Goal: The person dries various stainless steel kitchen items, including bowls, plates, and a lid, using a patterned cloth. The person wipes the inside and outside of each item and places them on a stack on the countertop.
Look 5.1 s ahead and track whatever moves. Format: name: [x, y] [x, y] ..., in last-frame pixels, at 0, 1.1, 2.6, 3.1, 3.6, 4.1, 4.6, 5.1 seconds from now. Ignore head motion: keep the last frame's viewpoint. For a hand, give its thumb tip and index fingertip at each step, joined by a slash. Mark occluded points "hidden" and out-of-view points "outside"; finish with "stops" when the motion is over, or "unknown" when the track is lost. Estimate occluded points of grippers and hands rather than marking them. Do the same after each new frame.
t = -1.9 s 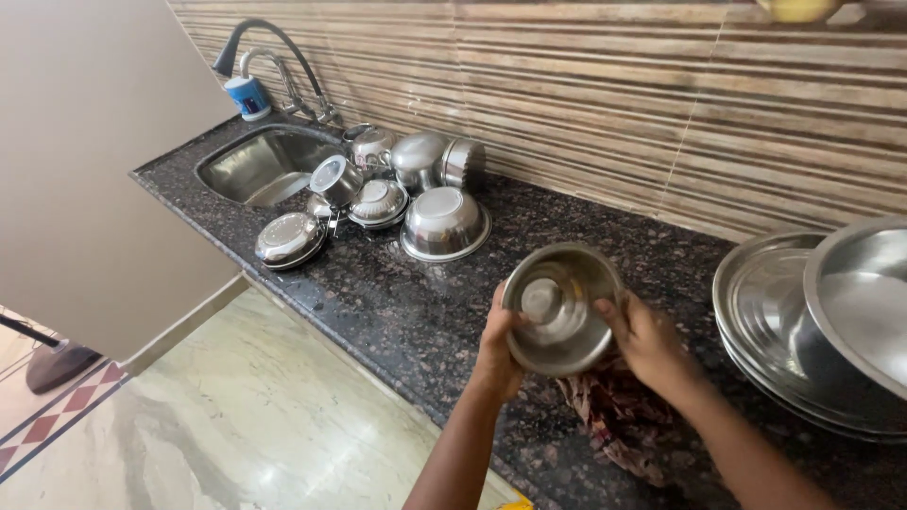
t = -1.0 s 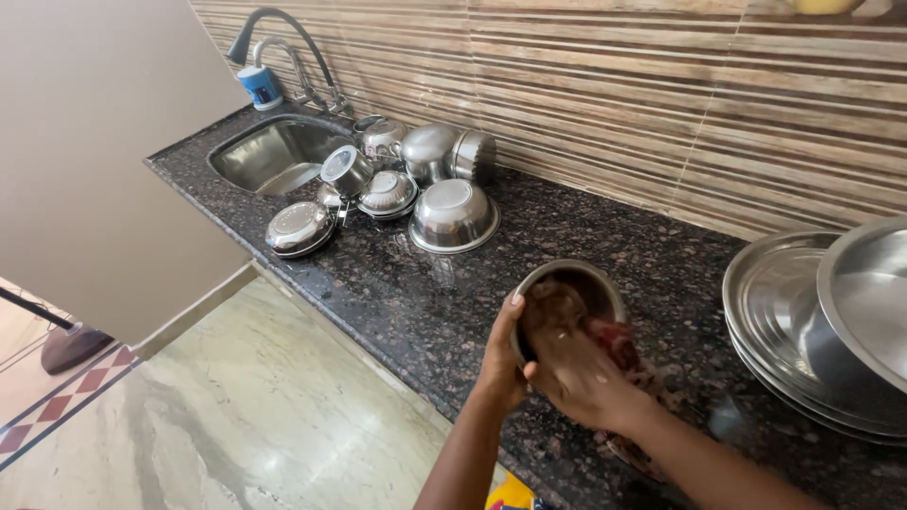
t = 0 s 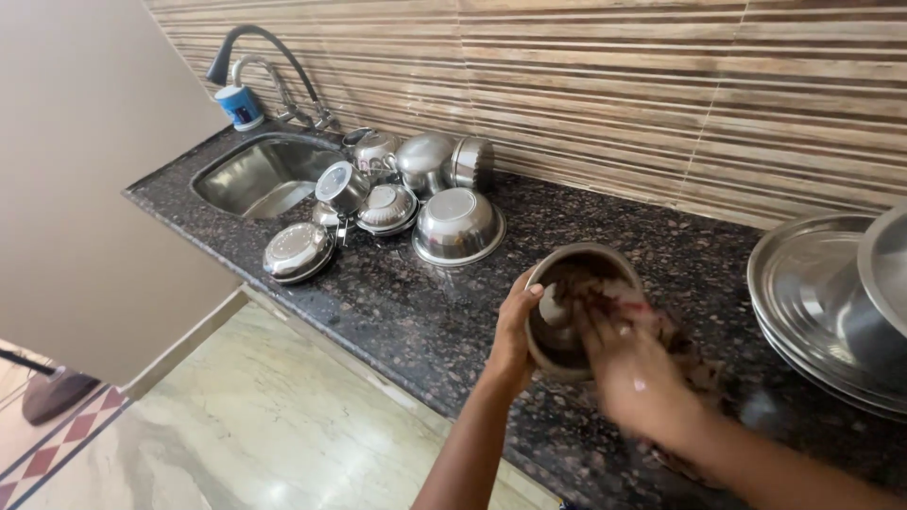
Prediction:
small steel bowl: [581, 309] [586, 263] [576, 250] [600, 259] [617, 250] [663, 243] outside outside
red and brown patterned cloth: [645, 333] [639, 339] [603, 311] [648, 298] [628, 321] [675, 395] [624, 372] [644, 373]
left hand: [537, 290]/[550, 266] [563, 236]/[592, 223] [544, 221]/[575, 230] [545, 258]/[586, 248] [573, 227]/[619, 243] [648, 285]/[651, 276] outside outside
right hand: [605, 375]/[582, 316] [609, 329]/[598, 279] [599, 222]/[602, 207] [605, 296]/[650, 270] [642, 239]/[635, 228] [655, 326]/[630, 312] [632, 453]/[643, 431] [642, 452]/[641, 409]

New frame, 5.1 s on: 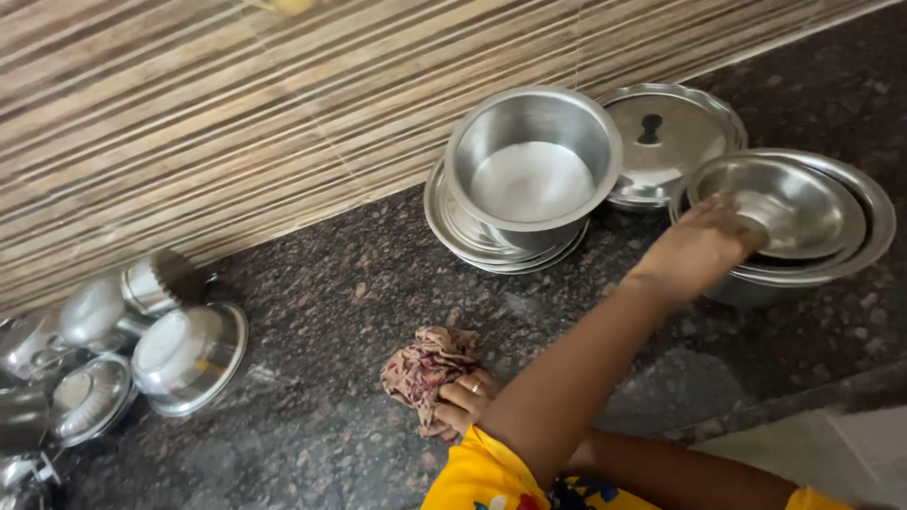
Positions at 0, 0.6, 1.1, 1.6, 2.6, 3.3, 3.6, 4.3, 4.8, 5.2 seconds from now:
red and brown patterned cloth: [429, 373] [434, 390] [511, 350] [470, 352] [266, 365] [381, 317] [339, 420] [322, 407] [393, 401] [416, 413]
round fluted steel container: [160, 282] [160, 282] [160, 282] [184, 262] hidden [323, 406] [322, 429] [321, 403] [321, 385] [321, 359]
left hand: [727, 244]/[761, 232] [322, 288]/[321, 285] [194, 273]/[175, 269] [157, 258]/[174, 264] [236, 356]/[286, 316] [276, 401]/[302, 398] [284, 405]/[302, 391] [272, 405]/[297, 382] [301, 391]/[325, 395] [363, 392]/[360, 391]
right hand: [458, 453]/[438, 414] [474, 400]/[463, 366] [537, 354]/[533, 330] unknown

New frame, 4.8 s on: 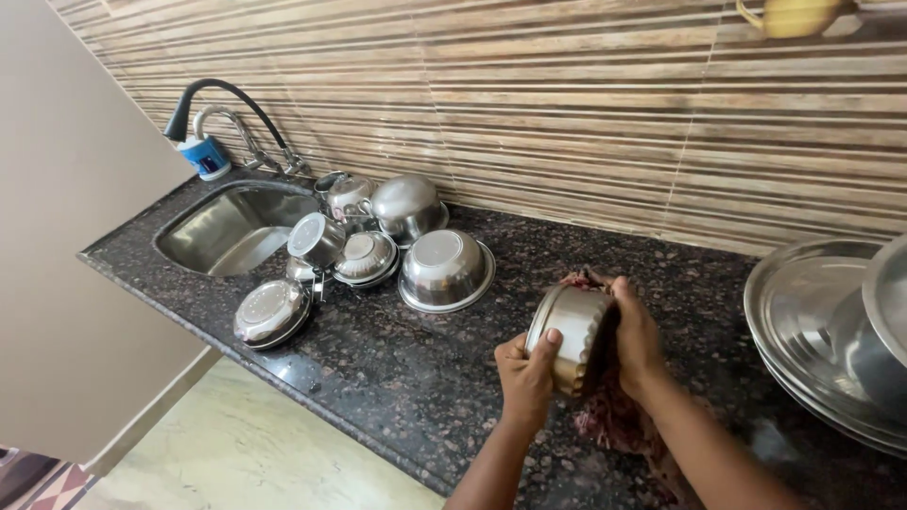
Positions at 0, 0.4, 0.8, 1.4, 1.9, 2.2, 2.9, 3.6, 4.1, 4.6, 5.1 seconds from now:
red and brown patterned cloth: [612, 397] [607, 422] [615, 430] [646, 384] [665, 415] [645, 403] [648, 400] [636, 395] [630, 378] [630, 384] [636, 390]
round fluted steel container: [572, 337] [588, 316] [609, 334] [582, 355] [570, 337] [562, 350] [570, 313] [568, 298] [554, 318] [540, 330] [534, 332]
left hand: [553, 331]/[564, 348] [607, 370]/[595, 366] [593, 378]/[586, 354] [529, 406]/[548, 409] [548, 379]/[519, 317] [549, 343]/[533, 295] [547, 320]/[526, 285] [552, 308]/[527, 269] [523, 315]/[529, 274] [524, 311]/[519, 282] [515, 313]/[512, 287]
right hand: [620, 280]/[586, 289] [603, 326]/[574, 333] [601, 350]/[575, 361] [558, 391]/[557, 354] [566, 404]/[566, 387] [573, 411]/[557, 392] [541, 371]/[542, 356] [540, 356]/[538, 343] [522, 344]/[524, 323] [529, 346]/[535, 312] [528, 351]/[534, 325]

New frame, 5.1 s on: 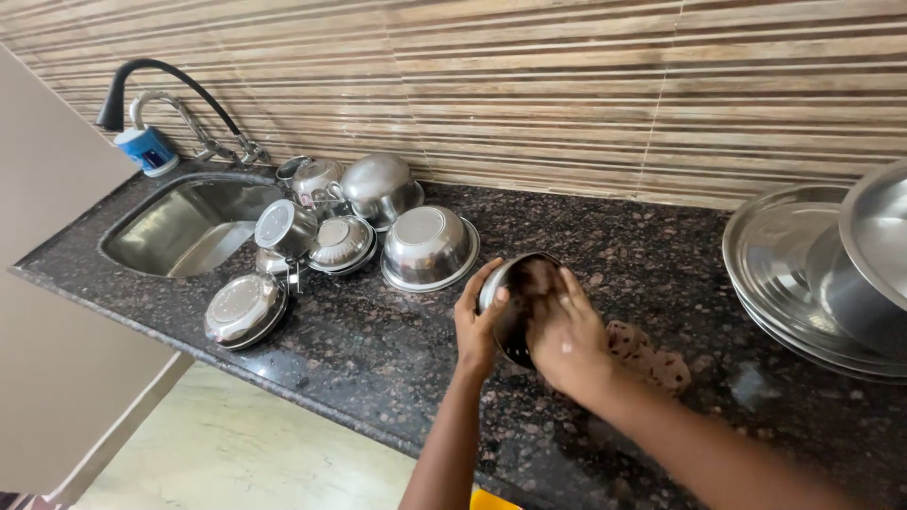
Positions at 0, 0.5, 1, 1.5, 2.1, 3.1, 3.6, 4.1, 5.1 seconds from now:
red and brown patterned cloth: [631, 351] [632, 359] [629, 364] [633, 377] [599, 379] [563, 356] [561, 356] [562, 320] [645, 440]
round fluted steel container: [524, 305] [523, 311] [525, 326] [501, 302] [485, 332] [505, 355] [511, 325] [516, 282] outside
left hand: [505, 287]/[498, 261] [515, 293]/[503, 263] [524, 310]/[505, 271] [502, 327]/[434, 280] [460, 325]/[437, 297] [481, 338]/[484, 311] [494, 323]/[480, 288] [517, 298]/[500, 257] [848, 374]/[794, 330]
right hand: [520, 324]/[524, 297] [538, 371]/[530, 350] [546, 384]/[532, 358] [529, 357]/[508, 335] [581, 349]/[585, 297] [507, 373]/[483, 345] [496, 373]/[497, 352] [587, 300]/[557, 300] outside

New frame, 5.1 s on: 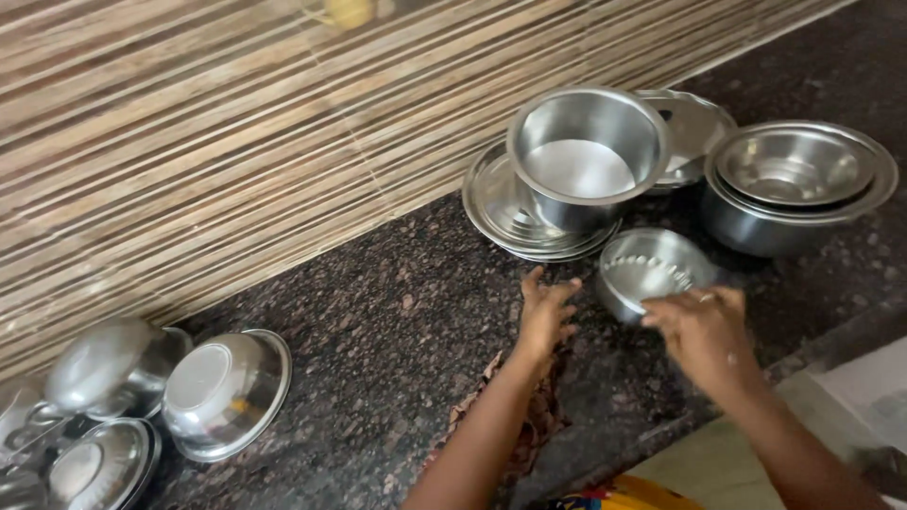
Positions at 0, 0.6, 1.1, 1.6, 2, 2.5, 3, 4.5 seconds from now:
red and brown patterned cloth: [510, 418] [510, 418] [510, 418] [510, 418] [518, 423] [461, 352] [245, 401] [296, 400]
large wide-rimmed steel bowl: [225, 394] [225, 394] [225, 394] [215, 402] [280, 391] [314, 434] [309, 419] [318, 398]
left hand: [576, 279]/[537, 267] [381, 349]/[368, 333] [224, 389]/[154, 432] [261, 391]/[188, 346] [325, 379]/[255, 327] [402, 419]/[345, 357] [358, 448]/[242, 459] [345, 451]/[267, 461]

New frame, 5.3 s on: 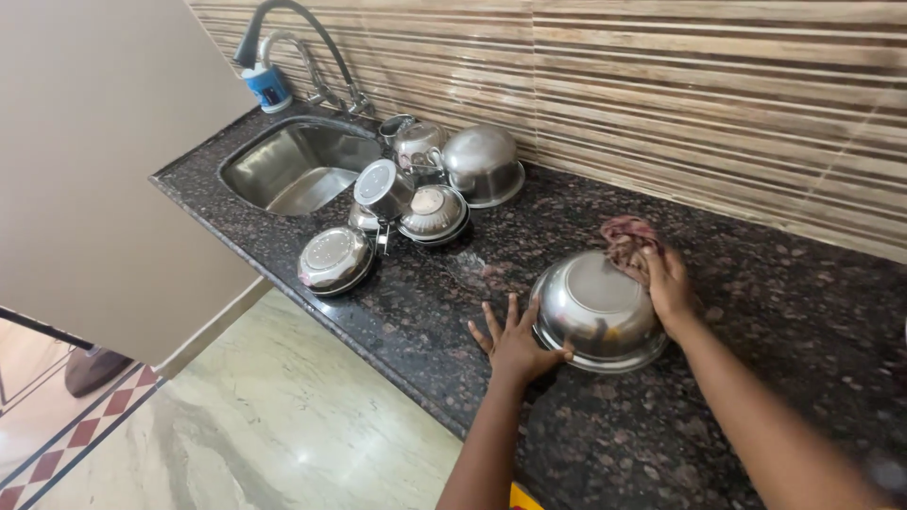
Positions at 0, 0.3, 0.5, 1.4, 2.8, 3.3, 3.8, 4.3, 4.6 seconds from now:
red and brown patterned cloth: [629, 245] [719, 308] [801, 341] [770, 390] [720, 361] [723, 377] [645, 342] [543, 355] [583, 417]
large wide-rimmed steel bowl: [601, 309] [660, 365] [713, 388] [720, 377] [696, 395] [596, 320] [560, 350] [549, 335] [551, 347]
left hand: [575, 358]/[535, 297] [618, 407]/[590, 333] [677, 428]/[642, 340] [634, 323]/[685, 333] [635, 375]/[671, 368] [504, 350]/[538, 318] [474, 350]/[494, 332] [457, 331]/[499, 313] [466, 337]/[500, 321]
right hand: [650, 250]/[643, 250] [740, 314]/[732, 303] [834, 357]/[822, 354] [714, 429]/[714, 375] [735, 365]/[708, 335] [676, 399]/[725, 352] [668, 303]/[666, 270] [524, 426]/[506, 385] [588, 471]/[566, 458]

